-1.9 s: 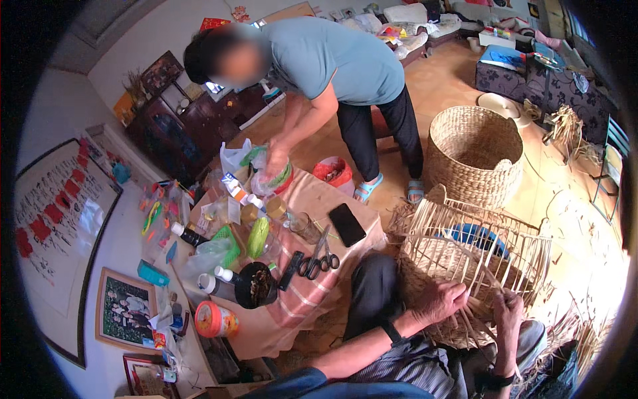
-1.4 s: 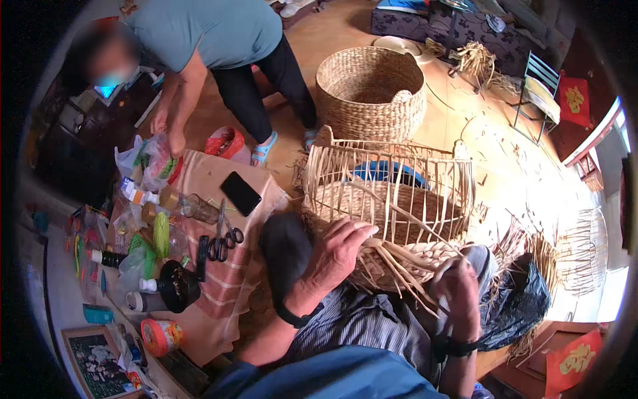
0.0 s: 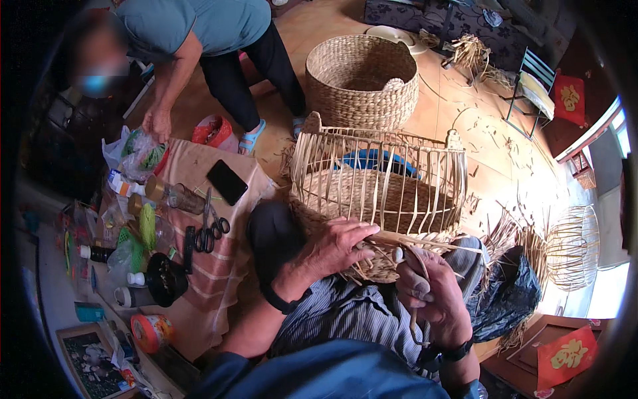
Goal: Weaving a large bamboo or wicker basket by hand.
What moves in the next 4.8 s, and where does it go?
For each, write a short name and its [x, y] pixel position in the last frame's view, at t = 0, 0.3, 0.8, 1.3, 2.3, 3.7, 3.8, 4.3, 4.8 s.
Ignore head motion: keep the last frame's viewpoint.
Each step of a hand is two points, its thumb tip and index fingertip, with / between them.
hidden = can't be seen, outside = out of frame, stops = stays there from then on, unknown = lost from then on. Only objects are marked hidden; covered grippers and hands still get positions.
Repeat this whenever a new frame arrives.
left hand: [367, 251]/[378, 226] [367, 248]/[380, 227] [357, 246]/[376, 226] [364, 246]/[375, 227] [374, 232]/[370, 229] [382, 220]/[376, 227] stops
right hand: [415, 252]/[411, 264] [450, 236]/[417, 254] [385, 268]/[396, 256] [389, 262]/[383, 246] [407, 180]/[405, 187] [396, 180]/[399, 167] [397, 175]/[401, 161] [391, 198]/[398, 189] [385, 196]/[392, 191]

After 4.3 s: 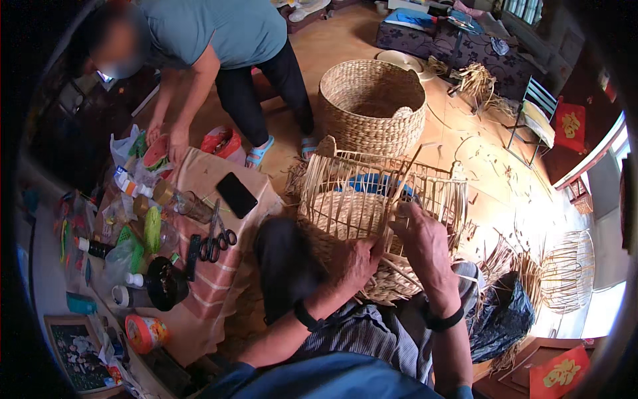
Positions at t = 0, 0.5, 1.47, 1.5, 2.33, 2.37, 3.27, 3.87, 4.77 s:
left hand: [384, 242]/[374, 250] [383, 242]/[378, 245] [380, 248]/[378, 244] [380, 248]/[378, 244] [383, 244]/[375, 246] [385, 243]/[376, 246] [378, 248]/[374, 252] [380, 256]/[377, 250] [389, 248]/[383, 245]
right hand: [396, 223]/[404, 215] [390, 220]/[398, 216] [385, 210]/[390, 201] [385, 210]/[390, 202] [385, 234]/[386, 204] [387, 235]/[388, 203] [392, 221]/[401, 222] [393, 233]/[398, 216] [408, 234]/[407, 223]

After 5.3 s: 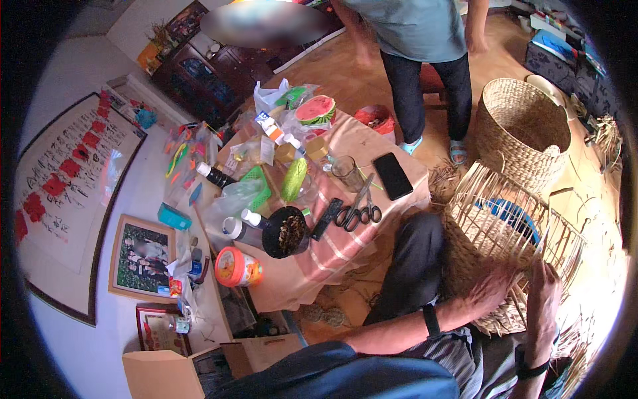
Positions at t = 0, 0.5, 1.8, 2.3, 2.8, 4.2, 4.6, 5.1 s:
unfinished wicker basket: [508, 245] [511, 246] [519, 253] [523, 260] [530, 260] [526, 256] [527, 259] [521, 256]
long dried reed strand: hidden hidden hidden hidden hidden [506, 366] [514, 390] outside
left hand: [511, 277]/[513, 270] [509, 280]/[505, 278] [496, 276]/[506, 269] [492, 265]/[507, 261] [494, 265]/[499, 258] [483, 261]/[484, 255] [491, 271]/[497, 267] [504, 279]/[506, 276]
right hand: [535, 279]/[535, 266] [522, 293]/[525, 287] [501, 339]/[506, 334] [543, 354]/[544, 349] [522, 387]/[522, 386] [491, 366]/[491, 369] outside [559, 381]/[555, 380]

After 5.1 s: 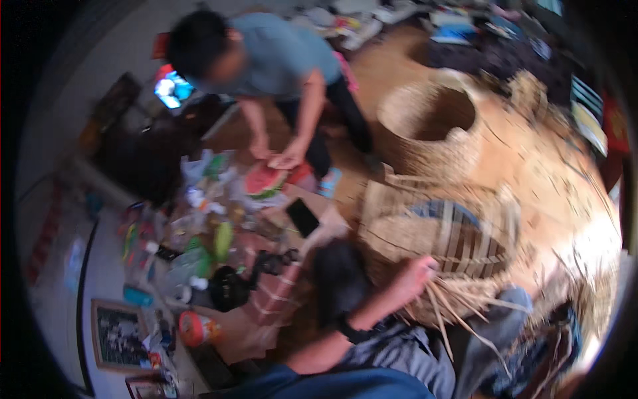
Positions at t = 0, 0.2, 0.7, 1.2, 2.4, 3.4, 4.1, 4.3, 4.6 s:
long dried reed strand: [543, 374] [543, 294] [478, 275] hidden [439, 338] [427, 310] [506, 265] [519, 256] [488, 241]
left hand: [431, 272]/[433, 269] [436, 272]/[436, 267] [440, 269]/[439, 262] [439, 262]/[447, 269] [431, 279]/[432, 273] [434, 278]/[439, 273] [437, 286]/[437, 276] [436, 284]/[436, 277] [429, 287]/[438, 264]
right hand: [556, 329]/[551, 331] [518, 308]/[522, 297] [471, 278]/[475, 275] [444, 271]/[451, 271] [449, 307]/[454, 301] [426, 329]/[426, 322] [554, 290]/[547, 284] [463, 291]/[468, 286] [454, 253]/[457, 257]

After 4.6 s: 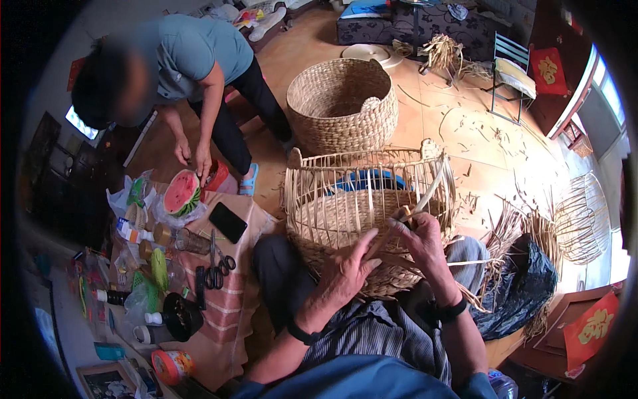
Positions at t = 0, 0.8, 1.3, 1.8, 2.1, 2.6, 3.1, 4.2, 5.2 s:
unfinished wicker basket: [369, 219] [367, 216] [361, 214] [362, 213] [366, 207] [368, 208] [361, 213] [363, 217] [367, 221]
long dried reed strand: [423, 201] [391, 236] [367, 231] [371, 233] [374, 231] [406, 261] [417, 281] [499, 240] hidden
left hand: [373, 261]/[374, 237] [381, 264]/[382, 258] [377, 259]/[380, 253] [380, 256]/[385, 244] [380, 253]/[385, 233] [387, 255]/[389, 247] [393, 255]/[395, 246] [382, 250]/[383, 239] [375, 247]/[379, 236]
right hand: [389, 222]/[393, 225] [397, 245]/[396, 231] [395, 244]/[399, 228] [420, 243]/[423, 232] [413, 220]/[415, 221] [418, 271]/[414, 251] [445, 255]/[442, 256] [541, 246]/[541, 234] [387, 250]/[393, 244]

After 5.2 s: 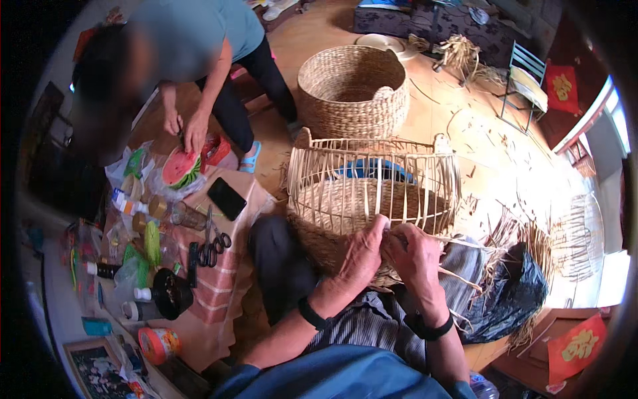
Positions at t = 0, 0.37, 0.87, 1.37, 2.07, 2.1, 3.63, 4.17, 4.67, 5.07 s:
long dried reed strand: hidden hidden hidden hidden hidden hidden [451, 227] [472, 170] [429, 161] [395, 116]
left hand: [377, 237]/[383, 226] [377, 235]/[381, 221] [377, 238]/[383, 233] [383, 239]/[391, 226] [383, 238]/[392, 232] [383, 238]/[392, 232] [388, 249]/[387, 237] [384, 248]/[383, 238] [387, 244]/[387, 244] [390, 241]/[389, 245]
right hand: [390, 241]/[397, 236] [386, 245]/[397, 232] [406, 245]/[413, 231] [418, 258]/[423, 248] [399, 282]/[407, 276] [400, 283]/[408, 277] [495, 237]/[479, 240] [405, 217]/[402, 222] [402, 205]/[404, 204] [399, 194]/[402, 198]

